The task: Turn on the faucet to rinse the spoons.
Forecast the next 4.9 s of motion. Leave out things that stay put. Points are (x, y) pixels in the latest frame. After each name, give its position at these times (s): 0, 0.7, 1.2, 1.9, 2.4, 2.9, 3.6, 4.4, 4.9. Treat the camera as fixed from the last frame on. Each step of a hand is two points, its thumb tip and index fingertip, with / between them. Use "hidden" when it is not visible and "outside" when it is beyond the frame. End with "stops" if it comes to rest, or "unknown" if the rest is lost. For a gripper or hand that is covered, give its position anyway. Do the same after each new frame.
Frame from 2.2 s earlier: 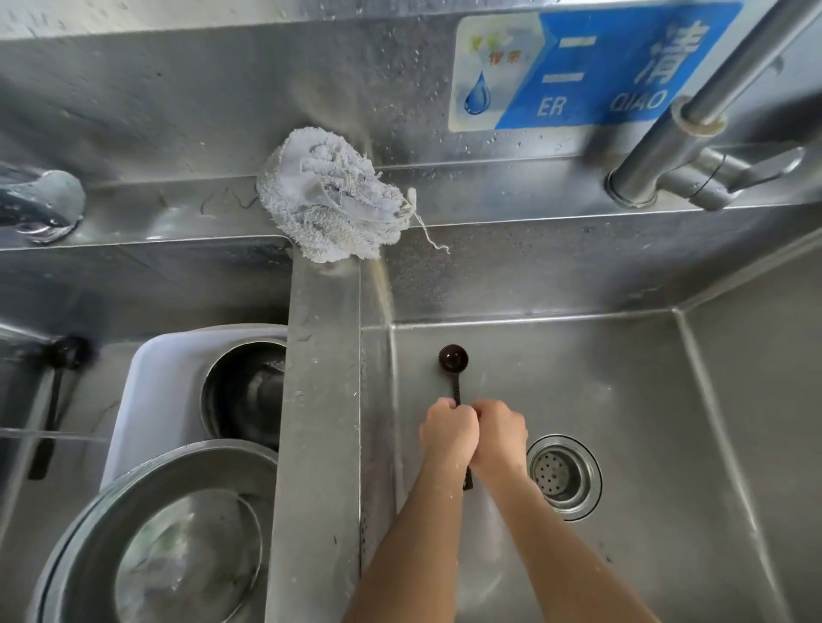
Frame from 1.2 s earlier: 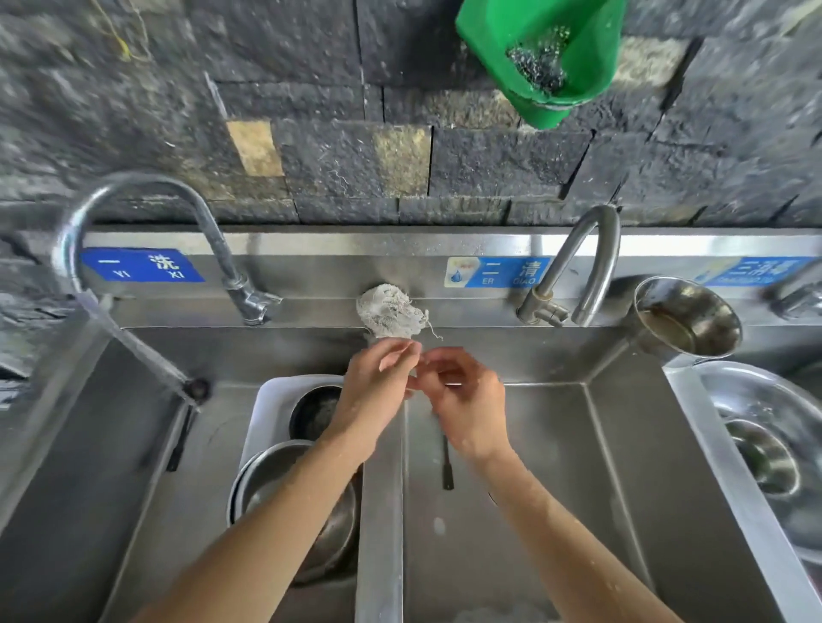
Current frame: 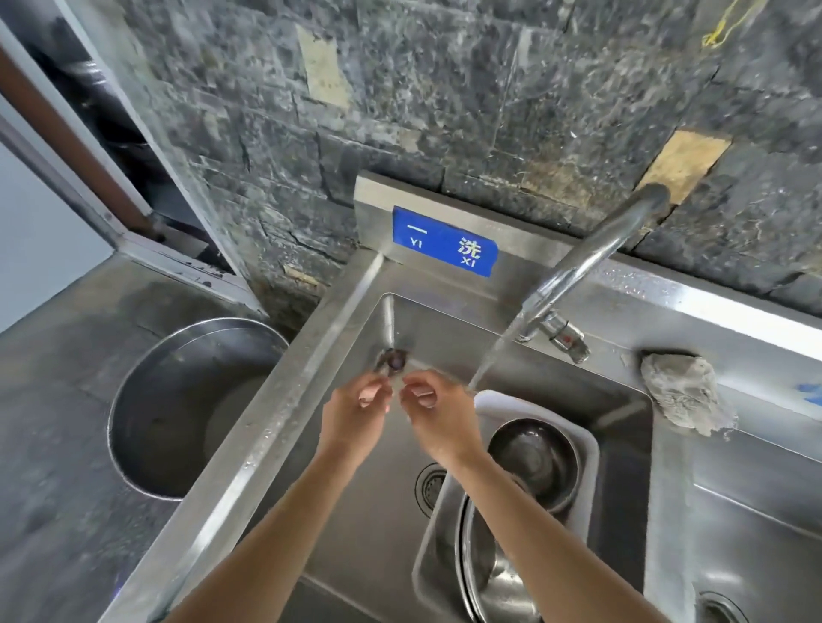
dark brown long-handled spoon: (379, 385) (379, 385) (382, 391) (388, 393) (410, 384) (455, 391) (467, 447) (471, 427) (504, 316)
left hand: (389, 389)/(397, 384) (390, 394)/(389, 386) (383, 406)/(388, 408) (381, 403)/(389, 399) (397, 373)/(398, 366) (466, 364)/(467, 362) (483, 426)/(484, 423) (485, 395)/(486, 393) (519, 291)/(517, 287)
right hand: (404, 392)/(395, 386) (403, 383)/(395, 384) (388, 383)/(386, 394) (392, 388)/(389, 389) (412, 375)/(406, 377) (464, 372)/(447, 374) (480, 444)/(458, 456) (463, 494)/(443, 503) (500, 389)/(479, 388)

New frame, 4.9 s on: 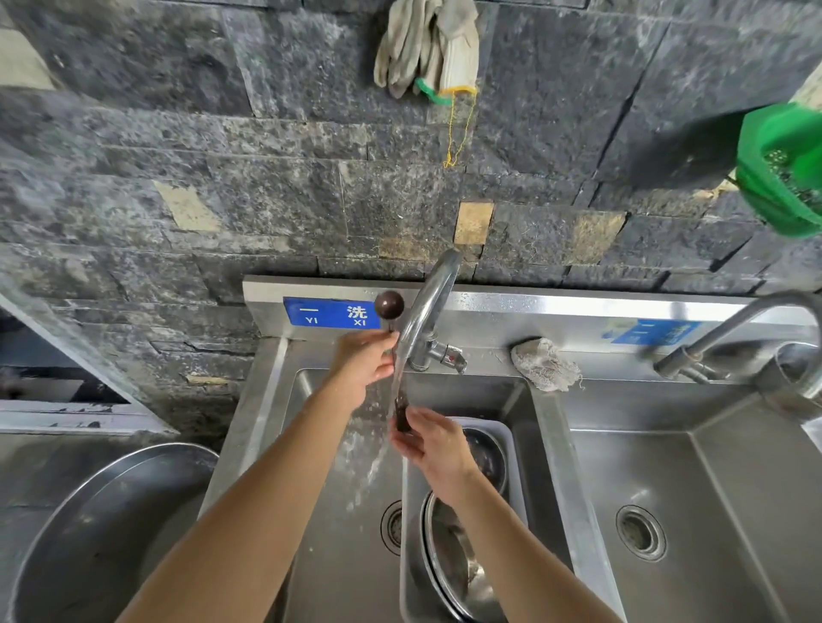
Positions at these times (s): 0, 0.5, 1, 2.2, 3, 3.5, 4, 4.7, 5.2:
dark brown long-handled spoon: (394, 360) (393, 356) (406, 469) (392, 391) (387, 381) (398, 469) (488, 492) (657, 481) (644, 495)
left hand: (397, 338)/(396, 335) (392, 327)/(391, 325) (402, 447)/(400, 441) (389, 371)/(391, 361) (389, 364)/(392, 357) (402, 442)/(397, 437) (483, 473)/(482, 464) (643, 470)/(654, 464) (637, 483)/(647, 484)
right hand: (407, 415)/(393, 421) (407, 407)/(387, 406) (425, 519)/(405, 525) (401, 465)/(397, 449) (384, 441)/(400, 466) (421, 530)/(401, 533) (514, 561)/(505, 551) (672, 522)/(670, 521) (642, 494)/(641, 484)

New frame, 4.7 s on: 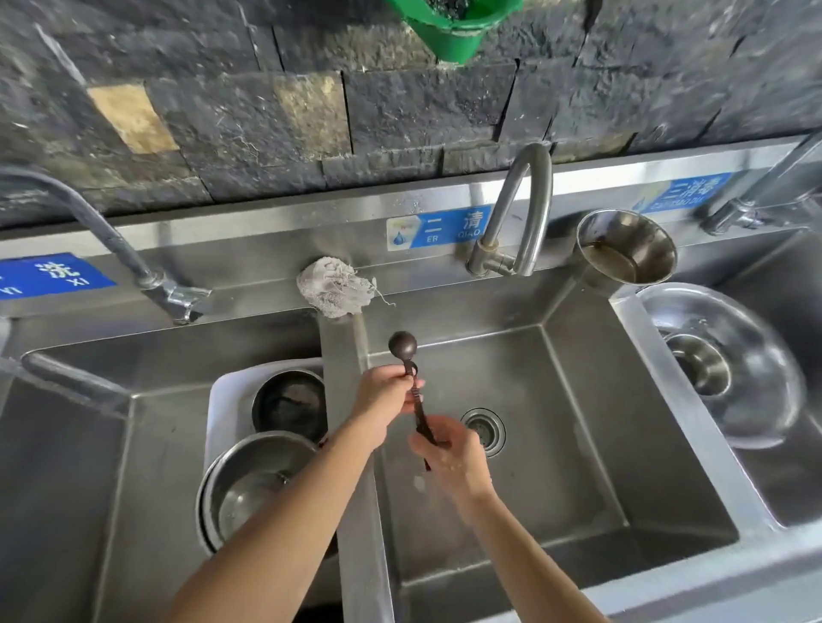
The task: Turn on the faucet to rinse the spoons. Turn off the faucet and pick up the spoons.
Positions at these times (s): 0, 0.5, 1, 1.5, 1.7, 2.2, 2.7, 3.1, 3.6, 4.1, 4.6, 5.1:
dark brown long-handled spoon: (416, 396) (457, 402) (437, 402) (440, 400) (438, 401) (430, 400) stops
chrome faucet handle: (186, 302) (186, 302) (186, 302) (186, 302) (186, 302) (186, 302) (186, 302) (188, 303) (181, 305) (161, 306) (191, 303) (192, 305)
left hand: (410, 385)/(420, 377) (452, 391)/(458, 390) (432, 389)/(430, 381) (436, 386)/(438, 384) (437, 388)/(437, 395) (401, 347)/(408, 347) (219, 305)/(223, 305) (127, 307)/(135, 308) (130, 270)/(151, 268) (121, 277)/(132, 314) (159, 260)/(161, 294) (394, 309)/(387, 307)
right hand: (412, 439)/(415, 437) (453, 401)/(456, 391) (441, 399)/(434, 393) (442, 397)/(436, 394) (446, 401)/(441, 402) (405, 365)/(400, 361) (258, 323)/(248, 317) (184, 318)/(183, 305) (155, 322)/(199, 299) (160, 333)/(197, 301) (265, 323)/(271, 328) (414, 335)/(413, 321)

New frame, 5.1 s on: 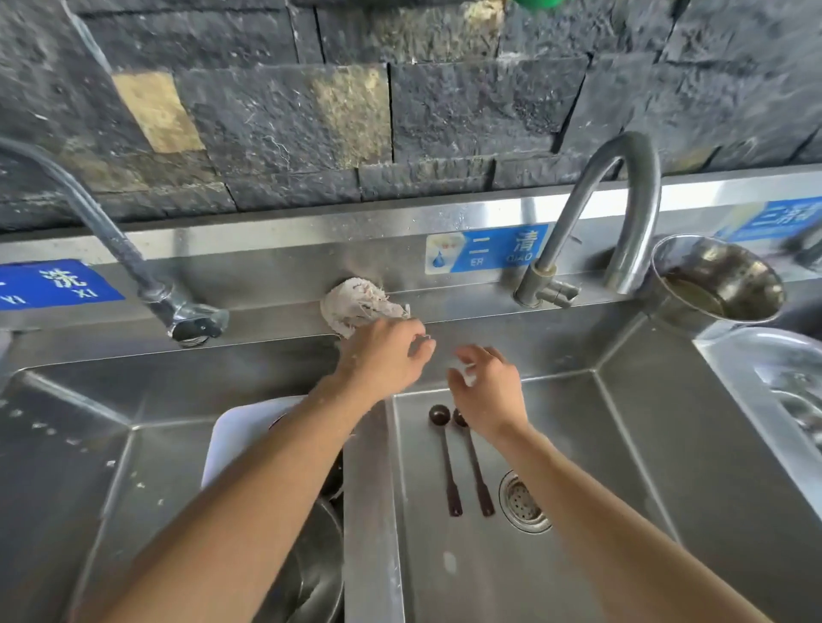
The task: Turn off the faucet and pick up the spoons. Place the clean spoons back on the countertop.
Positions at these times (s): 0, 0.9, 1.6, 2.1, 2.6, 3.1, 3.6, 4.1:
dark brown long-handled spoon: (447, 460) (446, 451) (447, 436) (421, 362) (327, 285) hidden hidden hidden
dark brown long-handled spoon: (474, 461) (473, 456) (489, 434) (475, 377) (431, 281) hidden hidden hidden
left hand: (431, 337)/(422, 336) (449, 444)/(435, 440) (438, 452)/(440, 437) (416, 378)/(418, 366) (361, 267)/(349, 244) (735, 132)/(755, 34) unknown
right hand: (454, 372)/(452, 355) (470, 459)/(477, 456) (496, 442)/(493, 441) (481, 384)/(480, 385) (427, 302)/(424, 282) unknown

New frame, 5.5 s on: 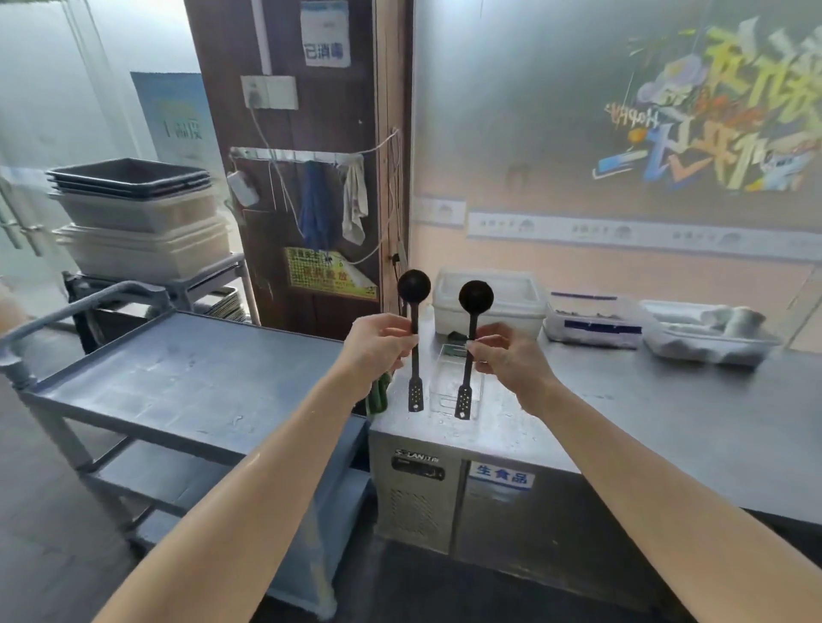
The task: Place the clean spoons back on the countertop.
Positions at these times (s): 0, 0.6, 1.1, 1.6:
dark brown long-handled spoon: (415, 340) (440, 314) (475, 321) (459, 345)
dark brown long-handled spoon: (470, 349) (478, 320) (496, 329) (476, 349)
left hand: (416, 339)/(416, 330) (442, 312)/(442, 306) (477, 316)/(477, 314) (463, 341)/(463, 338)
right hand: (467, 345)/(471, 340) (476, 317)/(479, 311) (494, 321)/(495, 318) (477, 346)/(476, 340)

